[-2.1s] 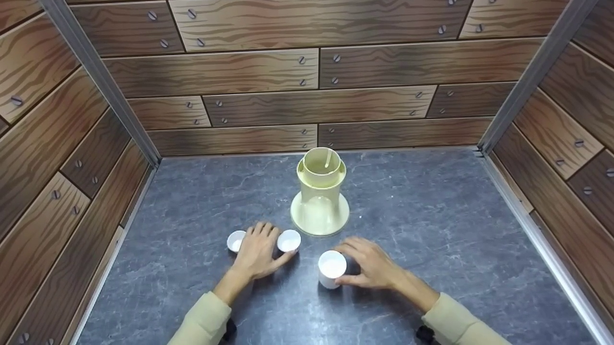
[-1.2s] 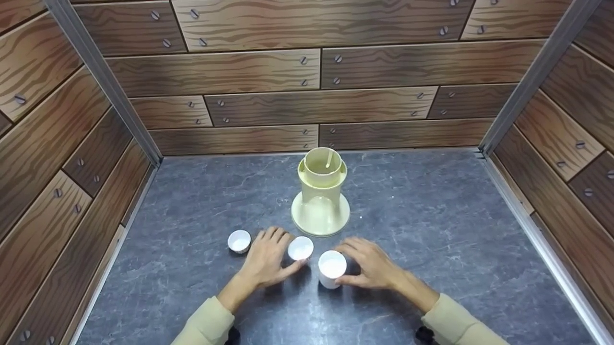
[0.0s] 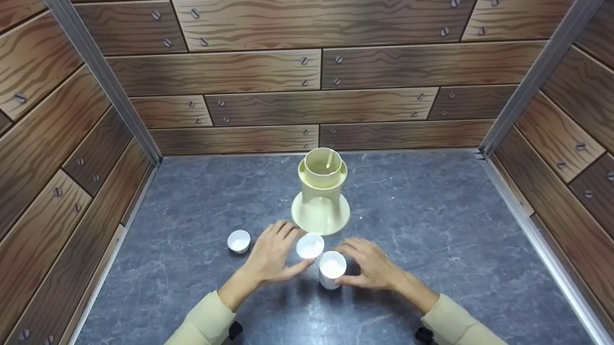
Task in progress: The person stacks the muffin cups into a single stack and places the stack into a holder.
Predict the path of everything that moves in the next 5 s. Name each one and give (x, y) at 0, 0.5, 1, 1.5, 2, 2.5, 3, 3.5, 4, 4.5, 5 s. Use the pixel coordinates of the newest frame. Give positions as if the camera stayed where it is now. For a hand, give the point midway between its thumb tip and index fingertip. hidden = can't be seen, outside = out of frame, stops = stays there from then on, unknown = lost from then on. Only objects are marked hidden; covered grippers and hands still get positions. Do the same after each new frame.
white muffin cup: (310, 246) (318, 250) (327, 256) (330, 259) (331, 261) stops
left hand: (320, 249) (327, 253) (335, 258) (338, 262) stops

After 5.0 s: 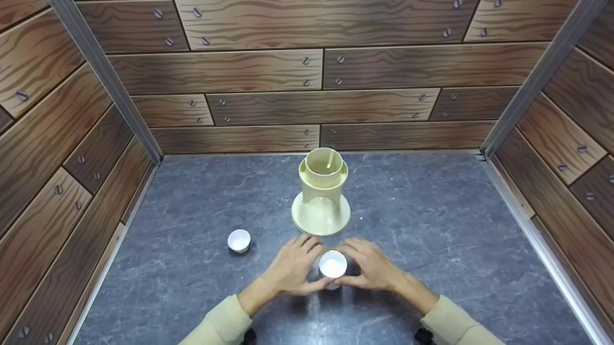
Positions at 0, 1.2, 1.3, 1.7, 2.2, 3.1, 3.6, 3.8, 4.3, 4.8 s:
left hand: (340, 266) (306, 255) (304, 253) (289, 245) (272, 237) (257, 236) (254, 238) stops

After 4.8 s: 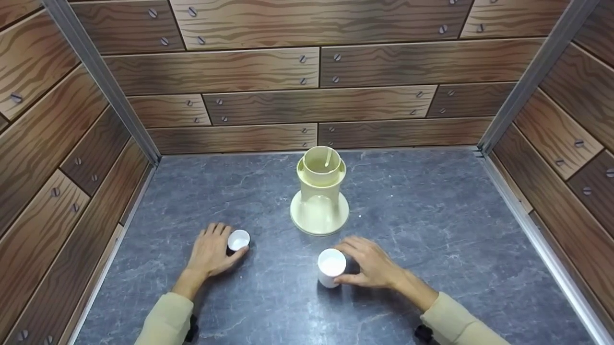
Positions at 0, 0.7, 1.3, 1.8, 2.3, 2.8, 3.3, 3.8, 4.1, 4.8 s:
white muffin cup: (239, 241) (243, 243) (255, 242) (265, 243) (276, 243) (286, 245) (296, 247) (303, 251) (305, 251) (313, 254)
left hand: (252, 242) (256, 245) (268, 244) (278, 244) (289, 244) (298, 245) (308, 249) (317, 252) (318, 252) (325, 256)

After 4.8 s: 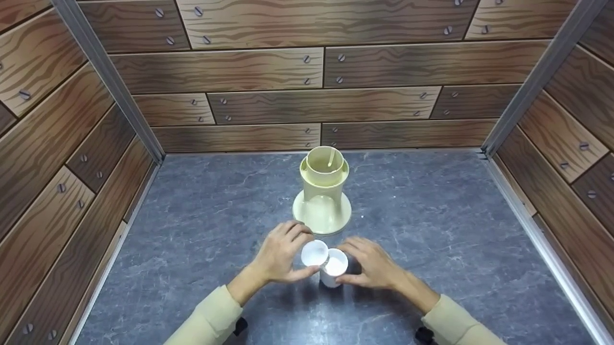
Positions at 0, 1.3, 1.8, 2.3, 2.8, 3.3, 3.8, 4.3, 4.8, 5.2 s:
white muffin cup: (315, 253) (327, 255) (332, 259) (333, 261) (332, 261) (332, 261) hidden hidden hidden hidden
left hand: (327, 255) (339, 258) (342, 261) (344, 263) (344, 264) (343, 264) stops

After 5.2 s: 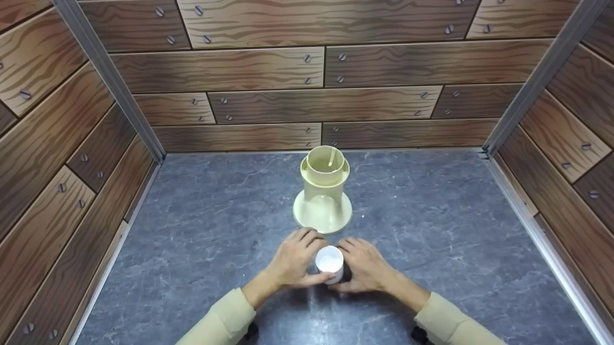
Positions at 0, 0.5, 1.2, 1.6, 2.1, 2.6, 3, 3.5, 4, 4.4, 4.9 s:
stack of white muffin cups: (330, 264) (329, 258) (328, 247) (326, 241) (323, 229) (322, 218) (322, 207) (322, 193) (323, 179) (323, 165) (322, 156)
left hand: (340, 262) (338, 258) (334, 251) (332, 245) (328, 235) (327, 224) (328, 213) (328, 199) (329, 186) (327, 175) (325, 166)
right hand: (338, 270) (337, 265) (337, 256) (334, 249) (330, 238) (328, 227) (328, 216) (329, 205) (331, 190) (330, 178) (330, 169)

